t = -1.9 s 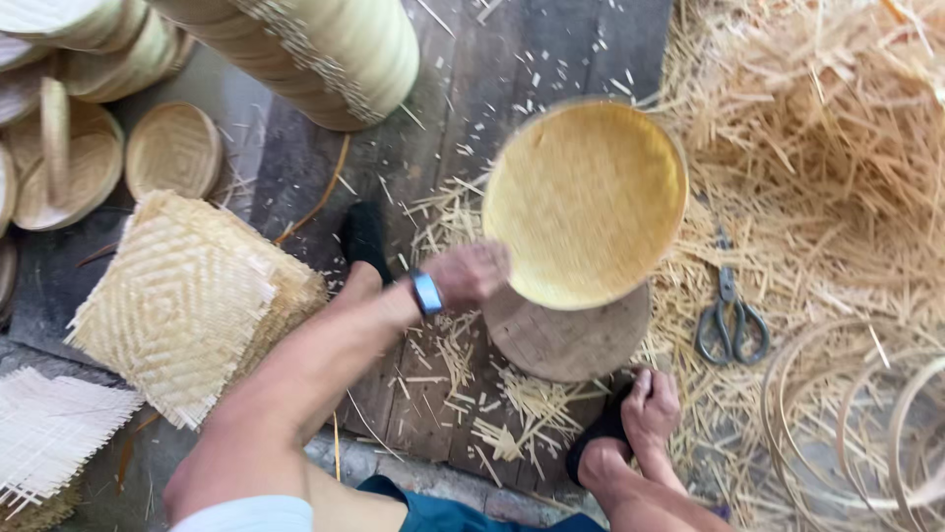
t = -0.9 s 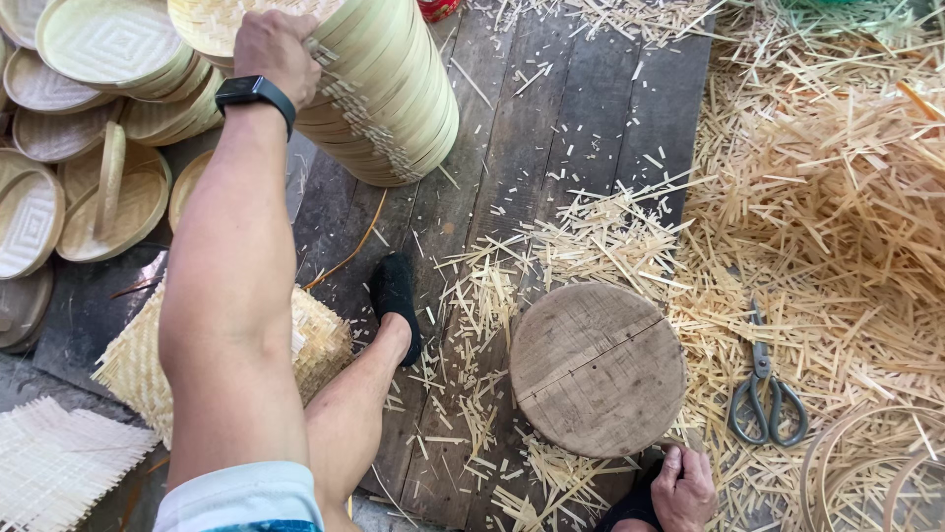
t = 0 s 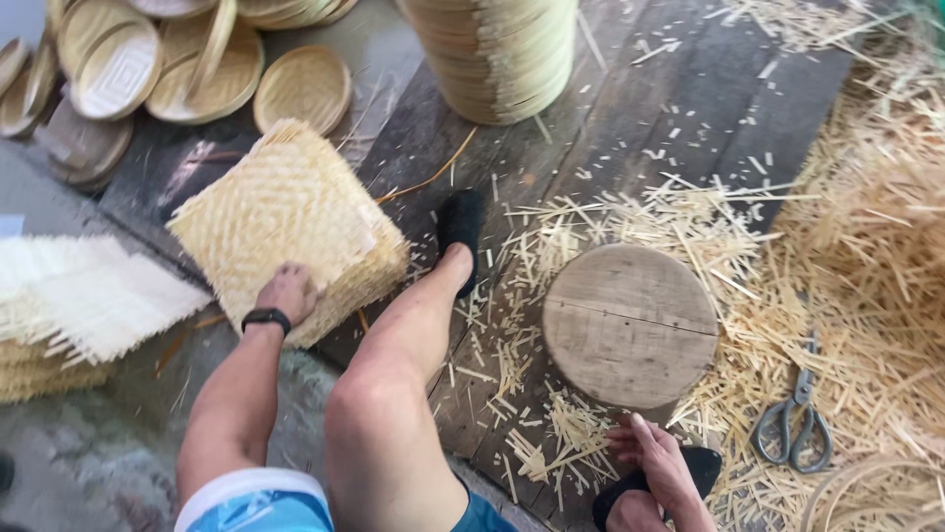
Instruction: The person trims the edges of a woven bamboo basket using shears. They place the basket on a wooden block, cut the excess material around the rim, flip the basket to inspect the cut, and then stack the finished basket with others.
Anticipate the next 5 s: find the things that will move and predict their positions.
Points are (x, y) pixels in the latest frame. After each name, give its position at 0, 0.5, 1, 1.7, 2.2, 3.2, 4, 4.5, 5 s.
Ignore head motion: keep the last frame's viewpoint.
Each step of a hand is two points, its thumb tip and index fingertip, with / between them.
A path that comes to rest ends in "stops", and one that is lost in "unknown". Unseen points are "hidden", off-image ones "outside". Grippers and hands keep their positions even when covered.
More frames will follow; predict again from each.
square woven bamboo mat: (278, 225) (468, 191) (623, 325) (614, 320) stops
thin bamboo hoop: outside outside outside outside outside outside (744, 318) (678, 330) (626, 314)
left hand: (316, 287)/(304, 278) (462, 252)/(459, 245) (574, 360)/(577, 329) (537, 295)/(524, 294) (543, 301)/(532, 294) (574, 270)/(548, 229) (580, 232)/(614, 246) (553, 234)/(556, 258) (543, 265)/(541, 256)
right hand: (638, 417)/(619, 425) (692, 414)/(669, 409) (671, 375)/(672, 372) (590, 368)/(607, 332) (593, 371)/(609, 334) outside (660, 429)/(656, 409) (857, 358)/(817, 380) (716, 356)/(725, 348)

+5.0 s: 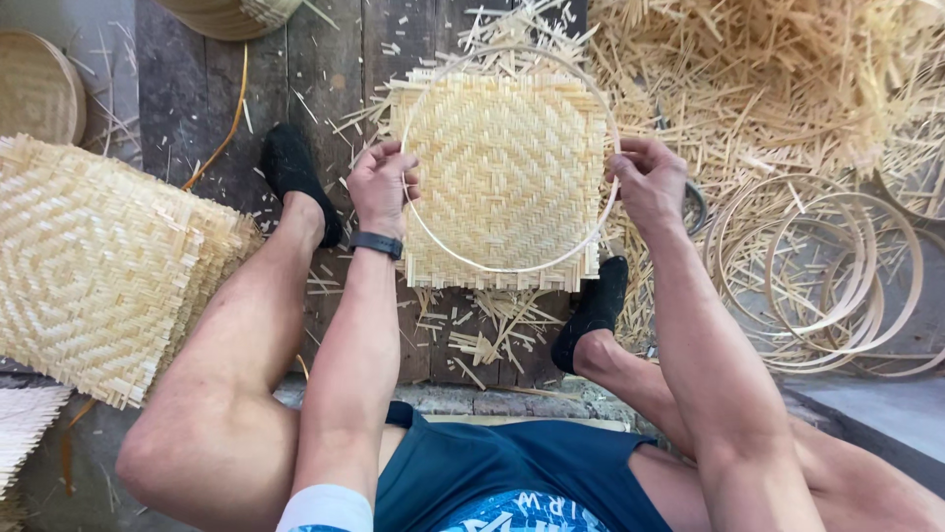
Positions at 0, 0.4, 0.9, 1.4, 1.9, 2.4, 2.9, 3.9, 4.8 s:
square woven bamboo mat: (502, 177) (502, 177) (502, 177) (502, 177) (502, 177) (547, 196) (553, 204) (530, 217) (524, 225)
thin bamboo hoop: (509, 160) (501, 178) (510, 170) (522, 171) (517, 179) (543, 207) (555, 213) (536, 219) (531, 226)
left hand: (408, 154)/(402, 145) (413, 188)/(404, 174) (432, 182)/(423, 174) (476, 120)/(467, 108) (498, 94)/(484, 80) (555, 97)/(545, 87) (567, 108)/(568, 94) (547, 115)/(540, 113) (467, 149)/(460, 190)
right hand: (610, 156)/(615, 145) (589, 183)/(596, 168) (616, 164)/(615, 168) (626, 164)/(629, 161) (608, 196)/(613, 191) (527, 271)/(525, 246) (549, 187)/(559, 155) (638, 130)/(624, 162) (486, 140)/(531, 156)

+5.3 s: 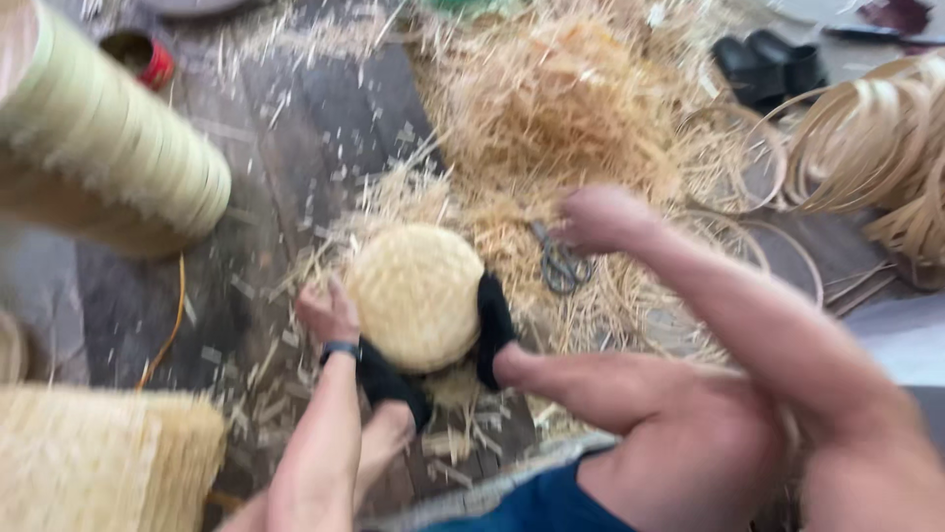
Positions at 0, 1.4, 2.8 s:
square woven bamboo mat: (416, 296) (422, 324) (419, 324)
dark metal shears: (555, 259) (537, 258) (512, 291)
left hand: (335, 275)/(326, 287) (386, 296)/(339, 307) (462, 332)/(441, 276)
right hand: (557, 238)/(571, 229) (533, 282)/(546, 273) (516, 282)/(528, 281)

